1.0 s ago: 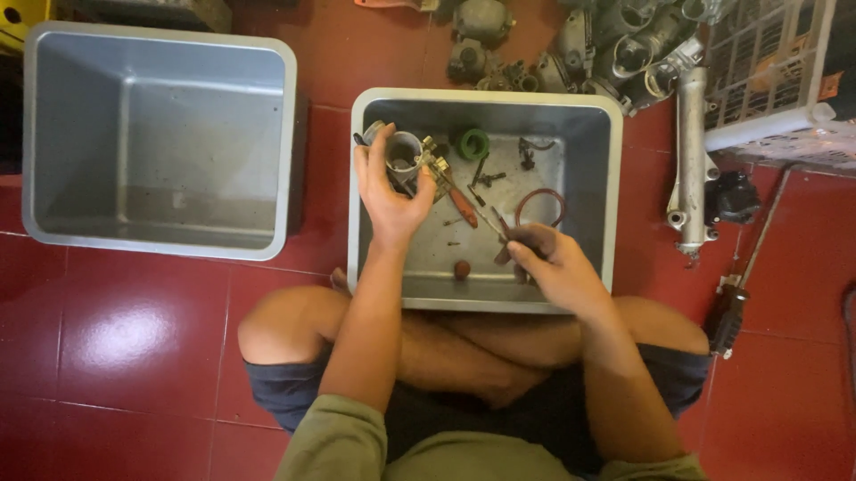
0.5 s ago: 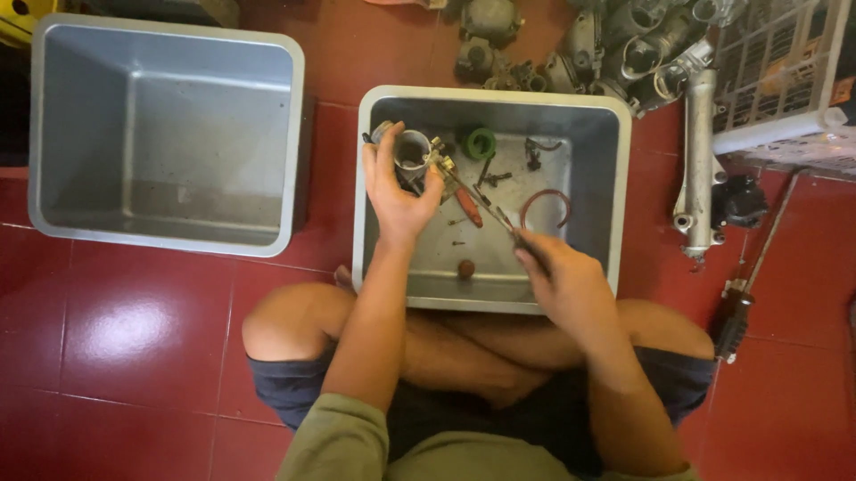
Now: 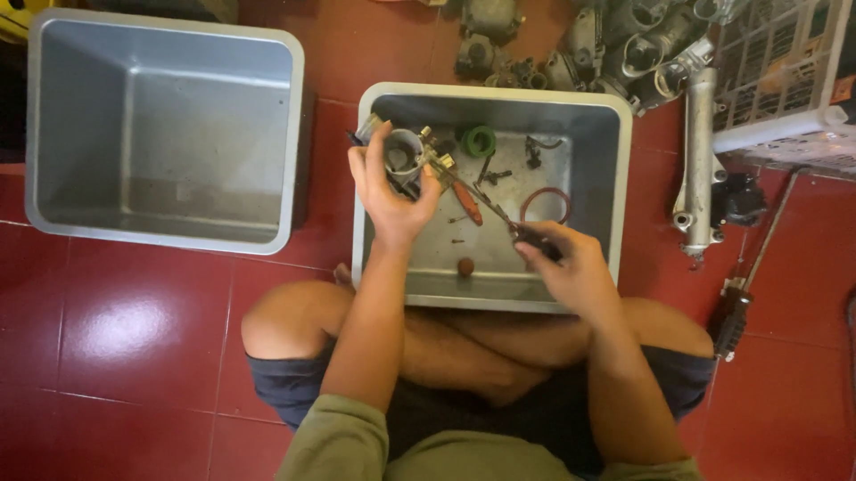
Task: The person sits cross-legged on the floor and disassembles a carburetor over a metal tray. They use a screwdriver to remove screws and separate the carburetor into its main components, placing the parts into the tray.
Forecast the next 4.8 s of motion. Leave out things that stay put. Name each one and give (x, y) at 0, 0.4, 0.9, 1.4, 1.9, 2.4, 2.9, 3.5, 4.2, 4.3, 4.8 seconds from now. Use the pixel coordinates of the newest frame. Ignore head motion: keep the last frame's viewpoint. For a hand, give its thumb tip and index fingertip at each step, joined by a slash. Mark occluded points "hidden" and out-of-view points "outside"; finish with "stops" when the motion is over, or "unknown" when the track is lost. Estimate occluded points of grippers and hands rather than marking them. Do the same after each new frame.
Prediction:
black-handled screwdriver: (511, 226) (506, 239) (506, 242) (507, 246) (506, 245) (512, 245) (510, 246) (511, 248) (508, 244) (511, 238) (505, 243)
left hand: (427, 168)/(392, 125) (430, 171)/(391, 128) (429, 168)/(396, 124) (431, 168)/(399, 122) (431, 168)/(400, 123) (433, 168)/(402, 123) (435, 168)/(404, 123) stops
right hand: (516, 247)/(517, 233) (510, 268)/(516, 243) (509, 268)/(516, 248) (501, 276)/(510, 251) (501, 275)/(514, 243) (532, 240)/(514, 247) (525, 249)/(510, 246) (523, 252)/(514, 247) (505, 272)/(515, 250) (509, 260)/(514, 245) (503, 270)/(512, 246)

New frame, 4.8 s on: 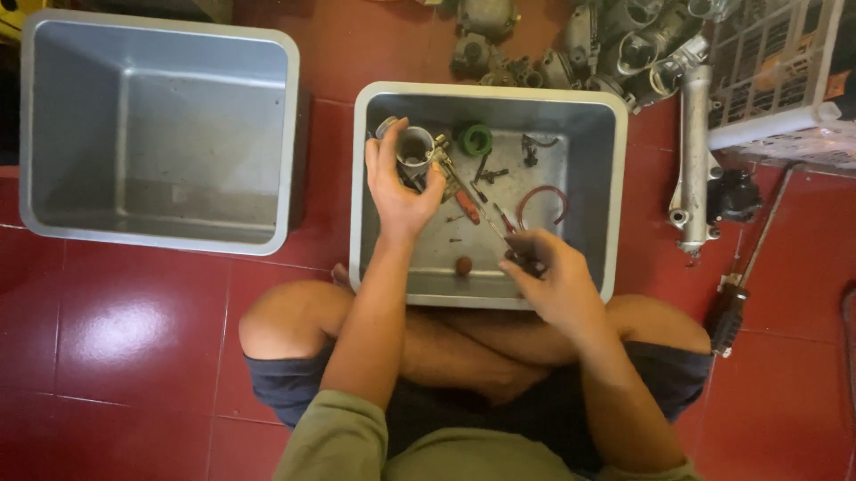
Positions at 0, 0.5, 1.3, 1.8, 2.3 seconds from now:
metal carburetor body: (416, 155) (415, 154) (419, 151) (418, 155) (433, 162)
black-handled screwdriver: (504, 240) (503, 242) (508, 241) (507, 243) (544, 241)
right hand: (502, 267)/(511, 243) (500, 270)/(505, 245) (522, 241)/(506, 234) (515, 257)/(504, 242) (532, 234)/(535, 228)

